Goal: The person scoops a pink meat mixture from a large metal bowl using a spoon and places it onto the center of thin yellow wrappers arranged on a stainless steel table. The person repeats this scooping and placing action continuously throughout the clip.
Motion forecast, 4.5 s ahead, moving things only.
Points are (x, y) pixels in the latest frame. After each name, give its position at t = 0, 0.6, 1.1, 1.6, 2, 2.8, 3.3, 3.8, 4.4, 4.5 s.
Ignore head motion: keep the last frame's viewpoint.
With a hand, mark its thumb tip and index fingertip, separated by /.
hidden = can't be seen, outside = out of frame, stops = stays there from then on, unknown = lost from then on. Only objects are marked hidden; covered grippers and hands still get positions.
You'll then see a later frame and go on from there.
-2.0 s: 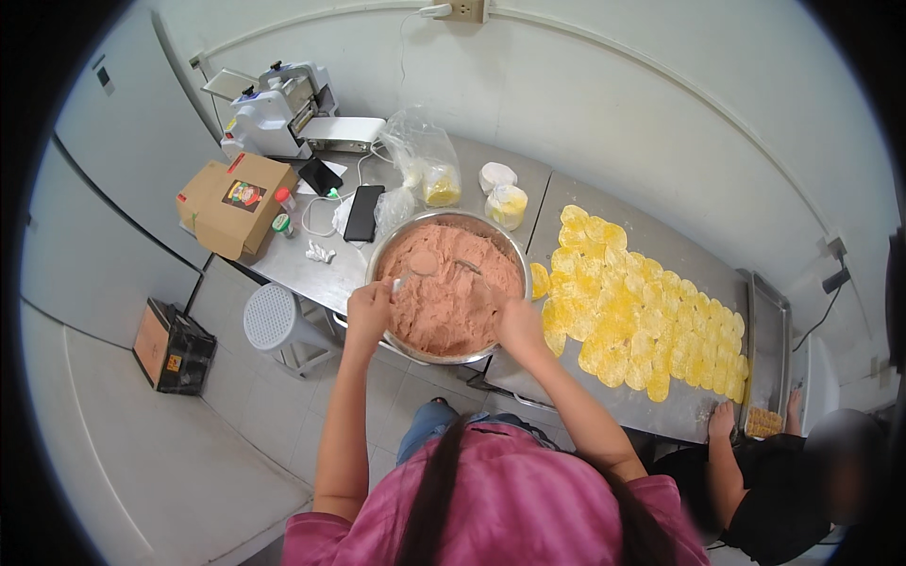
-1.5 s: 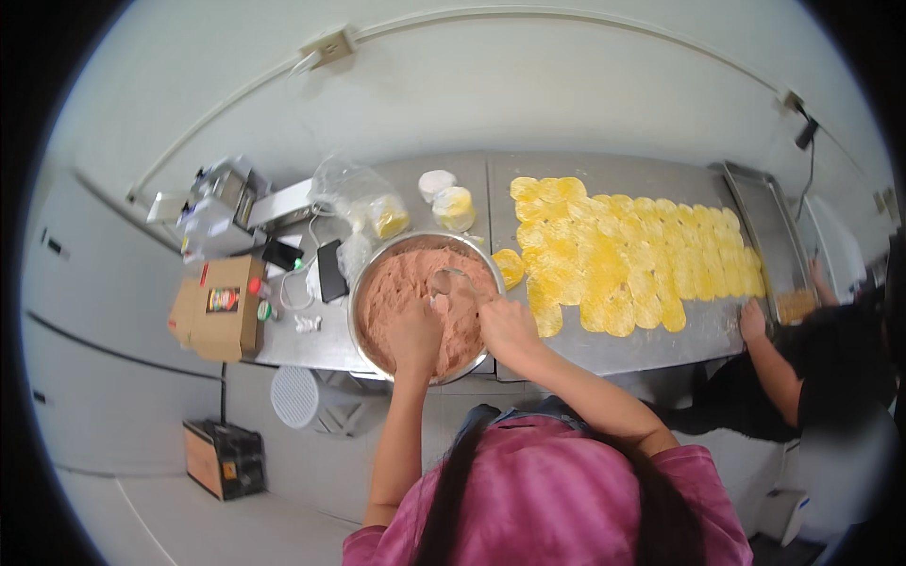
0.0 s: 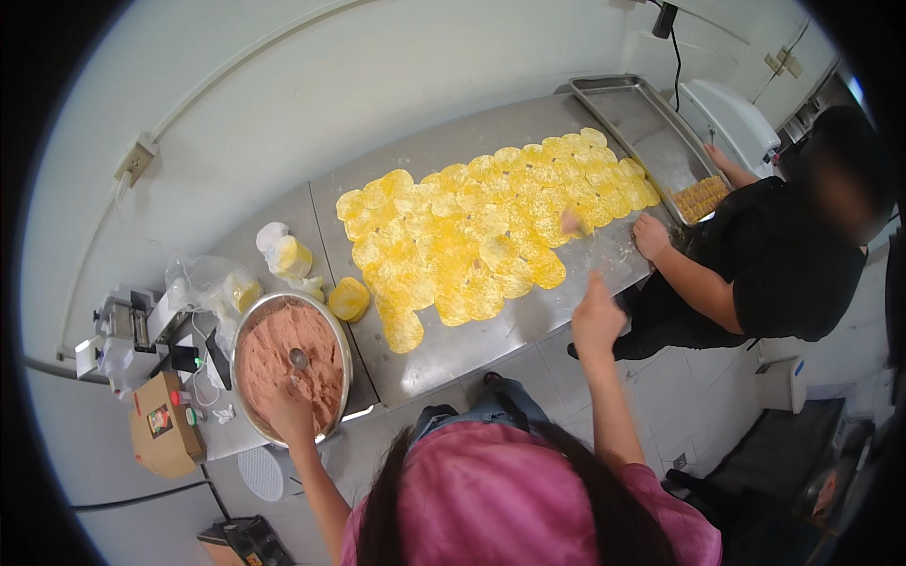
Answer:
metal tablespoon: (582, 233) (317, 284) (277, 383) (284, 413) (310, 421) (282, 376) (284, 367) (283, 369) (286, 344) (282, 351)
round metal measuring scoop: (297, 361) (291, 387) (251, 400) (245, 404) (247, 401) (276, 389) (276, 386) (276, 385) (264, 384) (275, 379)
ball of pink meat filling: (571, 221) (512, 296) hidden hidden hidden hidden hidden hidden hidden hidden
left hand: (289, 380)/(290, 386) (279, 408)/(283, 416) (245, 423)/(262, 430) (254, 430)/(276, 433) (254, 429)/(276, 431) (265, 412)/(283, 420) (267, 408)/(285, 418) (267, 405)/(285, 415) (262, 410)/(280, 419) (271, 403)/(284, 413)
right hand: (586, 293)/(588, 272) (375, 298)/(363, 294) (302, 373)/(304, 369) (313, 416)/(313, 409) (328, 422)/(331, 415) (336, 375)/(302, 365) (339, 374)/(306, 360) (338, 376)/(305, 361) (332, 361)/(315, 348) (326, 363)/(314, 354)

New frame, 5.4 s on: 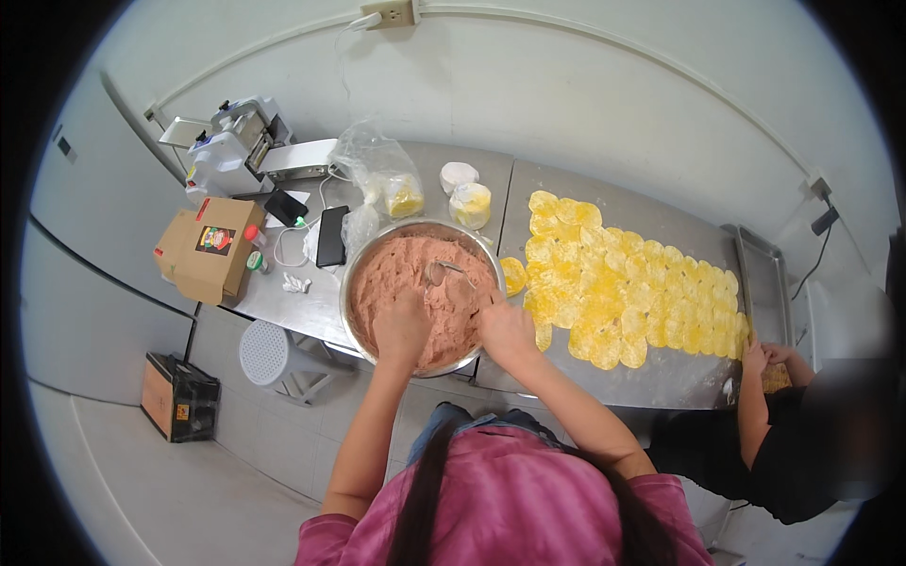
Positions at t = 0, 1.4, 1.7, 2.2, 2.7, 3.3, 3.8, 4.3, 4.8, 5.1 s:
metal tablespoon: (456, 270) (460, 266) (427, 274) (432, 298) (438, 323) (438, 291) (437, 296) (432, 294) (445, 287) (436, 281)
round metal measuring scoop: (432, 277) (406, 309) (397, 308) (394, 315) (405, 326) (414, 301) (422, 303) (415, 301) (415, 294) (428, 293)
ball of pink meat filling: (435, 273) (636, 352) hidden hidden hidden hidden hidden hidden hidden hidden
left hand: (422, 293)/(414, 305) (388, 321)/(384, 330) (382, 320)/(380, 324) (384, 323)/(381, 325) (395, 334)/(394, 338) (382, 310)/(388, 329) (394, 312)/(401, 334) (383, 312)/(390, 335) (384, 309)/(386, 328) (418, 308)/(409, 321)
right hand: (488, 321)/(484, 295) (498, 289)/(496, 284) (458, 285)/(462, 281) (462, 317)/(466, 313) (471, 339)/(473, 335) (486, 331)/(475, 299) (485, 338)/(472, 304) (482, 339)/(468, 308) (475, 317)/(466, 298) (467, 323)/(468, 316)

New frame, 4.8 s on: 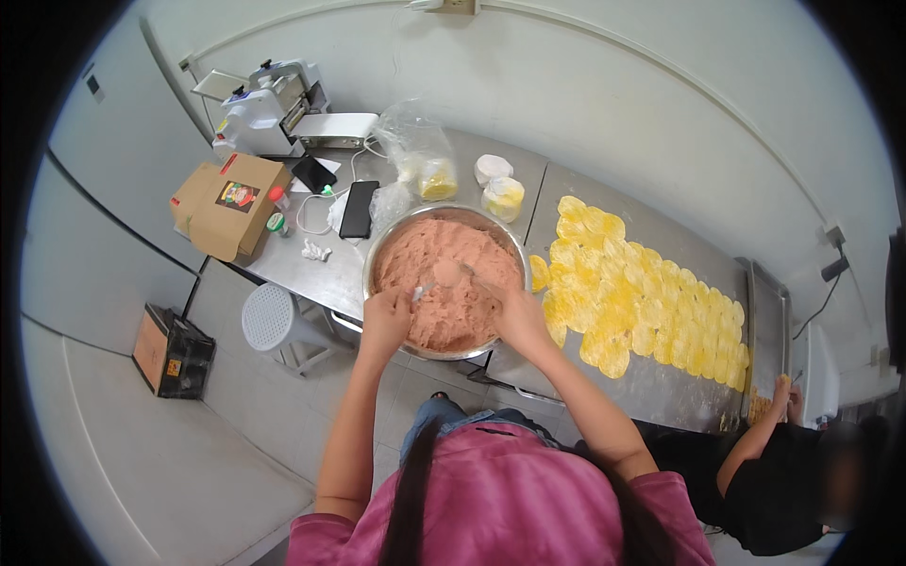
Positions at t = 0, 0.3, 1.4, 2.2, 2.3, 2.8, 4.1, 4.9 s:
metal tablespoon: (471, 275) (464, 268) (488, 291) (651, 350) (684, 320) (465, 289) (450, 299) (453, 287)
round metal measuring scoop: (442, 277) (455, 278) (464, 283) (454, 298) (453, 300) (446, 309) hidden (430, 286)
ball of pink meat filling: (447, 272) (458, 276) (466, 280) (620, 352) stops
left hand: (409, 287)/(408, 308) (443, 291)/(431, 304) (454, 295)/(447, 300) (436, 298)/(425, 309) (433, 297)/(423, 307) (421, 309)/(410, 316) (412, 297)/(409, 300) (400, 288)/(404, 306)
right hand: (498, 308)/(491, 289) (490, 313)/(490, 307) (519, 308)/(512, 308) (646, 395)/(649, 387) (668, 369)/(667, 361) (507, 304)/(495, 287) (470, 323)/(472, 322) (499, 330)/(488, 298)

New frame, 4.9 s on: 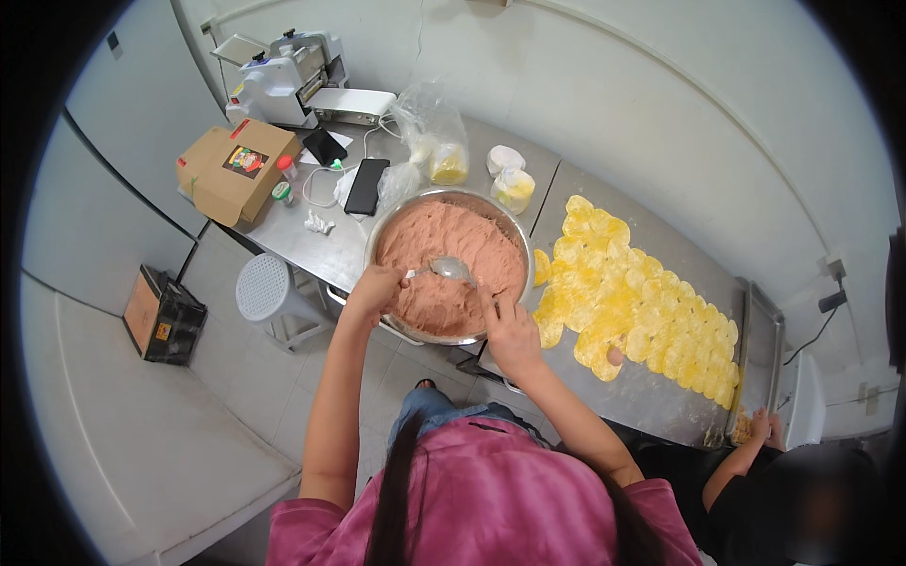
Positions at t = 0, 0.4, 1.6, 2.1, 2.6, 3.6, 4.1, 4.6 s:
metal tablespoon: (456, 270) (462, 260) (463, 252) (467, 251) (475, 249) (626, 260) (660, 310) (482, 268)
round metal measuring scoop: (433, 267) (442, 261) (445, 257) (443, 257) (443, 248) (472, 264) (460, 267) (452, 271)
ball of pink meat filling: hidden hidden (451, 256) (448, 254) (445, 245) (617, 237) (596, 342) (596, 342)
left hand: (402, 267)/(404, 285) (411, 262)/(414, 282) (410, 262)/(415, 285) (415, 265)/(407, 285) (430, 259)/(422, 272) (452, 278)/(447, 276) (439, 271)/(428, 278) (415, 273)/(406, 283)
right hand: (498, 318)/(490, 285) (496, 316)/(490, 282) (497, 311)/(492, 276) (490, 292)/(485, 275) (497, 309)/(501, 283) (636, 310)/(627, 302) (646, 362)/(647, 352) (530, 292)/(513, 273)

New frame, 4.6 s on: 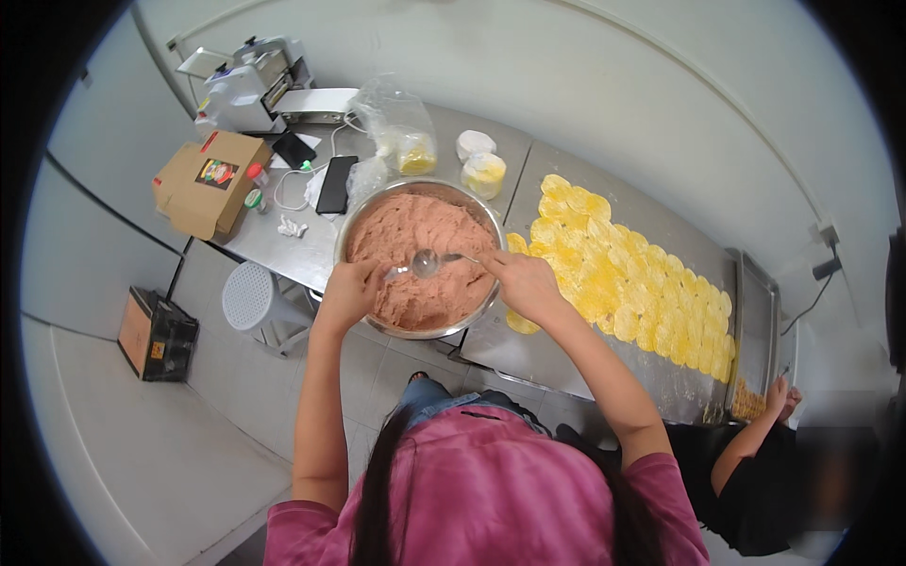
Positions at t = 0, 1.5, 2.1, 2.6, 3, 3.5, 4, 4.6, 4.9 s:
metal tablespoon: (453, 258) (421, 233) (436, 241) (439, 247) (433, 252) (443, 240) (447, 241) (447, 245) (471, 246)
round metal measuring scoop: (422, 263) (396, 252) (418, 250) (419, 254) (420, 257) (417, 249) (435, 250) (433, 246) (450, 248)
ball of pink meat filling: hidden hidden hidden (425, 252) (426, 256) (423, 245) (440, 248) (436, 247) (452, 247)
left hand: (384, 269)/(377, 280) (364, 266)/(370, 289) (386, 260)/(391, 278) (386, 262)/(389, 282) (388, 263)/(392, 286) (378, 264)/(385, 292) (419, 264)/(412, 272) (414, 261)/(406, 273) (431, 267)/(422, 273)
right hand: (504, 278)/(486, 259) (457, 281)/(444, 246) (474, 304)/(465, 266) (478, 312)/(471, 271) (475, 309)/(464, 270) (479, 291)/(470, 259) (476, 299)/(475, 267) (485, 301)/(483, 274) (499, 285)/(498, 279)

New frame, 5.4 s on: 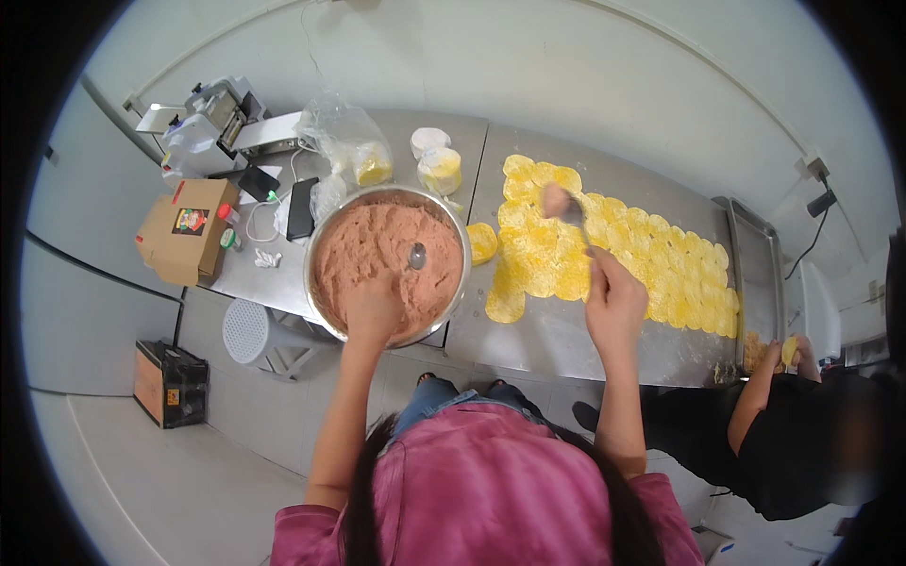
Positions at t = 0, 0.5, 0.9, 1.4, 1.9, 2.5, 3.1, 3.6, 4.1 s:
metal tablespoon: (575, 216) (485, 231) (430, 275) (404, 307) (397, 323) (408, 221) (420, 247) (425, 251) (410, 262)
round metal measuring scoop: (416, 258) (427, 283) (359, 265) (345, 250) (353, 250) (383, 253) (403, 253) (405, 257) (396, 267)
ball of pink meat filling: (555, 201) (510, 302) stops
left hand: (396, 278)/(390, 286) (396, 290)/(387, 299) (331, 282)/(330, 296) (329, 288)/(344, 303) (335, 289)/(348, 301) (353, 276)/(364, 295) (371, 267)/(377, 286) (374, 274)/(381, 298) (367, 277)/(374, 300)
right hand: (590, 268)/(587, 256) (529, 279)/(520, 254) (471, 279)/(471, 276) (440, 317)/(443, 310) (428, 336)/(435, 333) (450, 262)/(426, 233) (470, 297)/(455, 260) (470, 301)/(458, 264) (462, 309)/(446, 273)

